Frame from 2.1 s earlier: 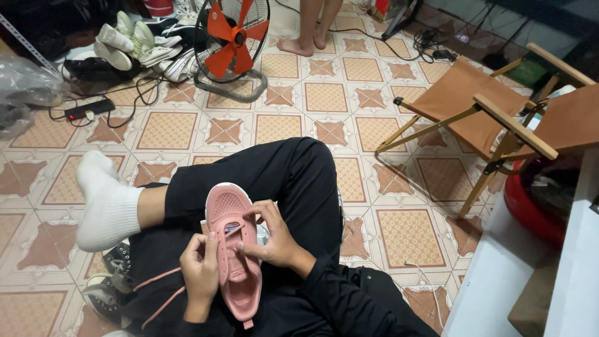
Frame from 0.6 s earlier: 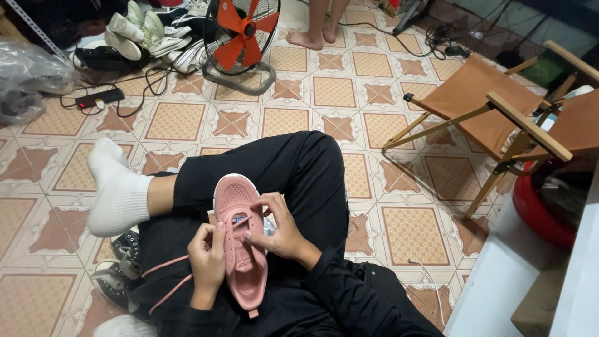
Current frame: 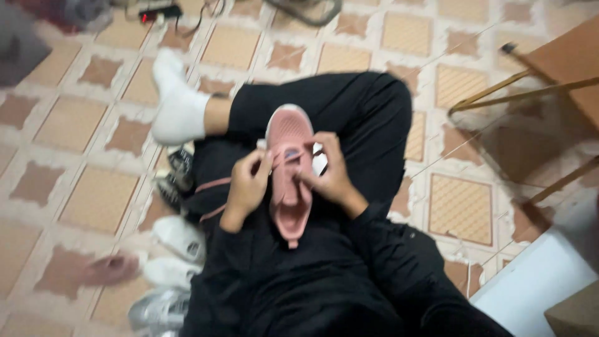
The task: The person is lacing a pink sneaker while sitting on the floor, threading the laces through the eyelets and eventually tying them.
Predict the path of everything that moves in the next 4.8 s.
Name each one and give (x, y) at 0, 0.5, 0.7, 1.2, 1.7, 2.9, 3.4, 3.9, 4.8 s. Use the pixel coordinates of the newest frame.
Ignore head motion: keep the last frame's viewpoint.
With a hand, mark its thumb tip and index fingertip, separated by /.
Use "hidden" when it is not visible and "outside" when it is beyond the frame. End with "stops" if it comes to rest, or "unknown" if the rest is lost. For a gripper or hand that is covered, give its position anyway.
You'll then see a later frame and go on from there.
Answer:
pink shoelace: (217, 195) (281, 162) (279, 162) (249, 174) (225, 178) (275, 165) (273, 168) (277, 166) (285, 163)
left hand: (270, 154)/(270, 171) (283, 161)/(277, 171) (274, 165)/(274, 168) (225, 180)/(226, 177) (157, 191)/(159, 186) (276, 162)/(274, 157) (260, 139)/(265, 135) unknown

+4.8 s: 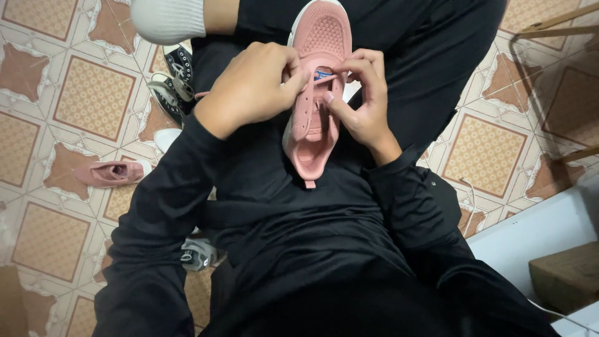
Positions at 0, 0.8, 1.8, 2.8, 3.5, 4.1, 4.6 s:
pink shoelace: (311, 82) (317, 80) (247, 101) (254, 110) (250, 109) (258, 114) (254, 114)
left hand: (303, 73)/(287, 82) (305, 79)/(305, 70) (146, 155)/(151, 141) (190, 168)/(190, 160) (204, 175)/(202, 165) (200, 183)/(204, 180) (176, 179)/(177, 174)
right hand: (326, 96)/(335, 70) (328, 93)/(336, 70) (326, 92)/(335, 68) (327, 91)/(337, 66) (328, 89)/(339, 65) (333, 89)/(340, 65) (333, 86)/(340, 61)

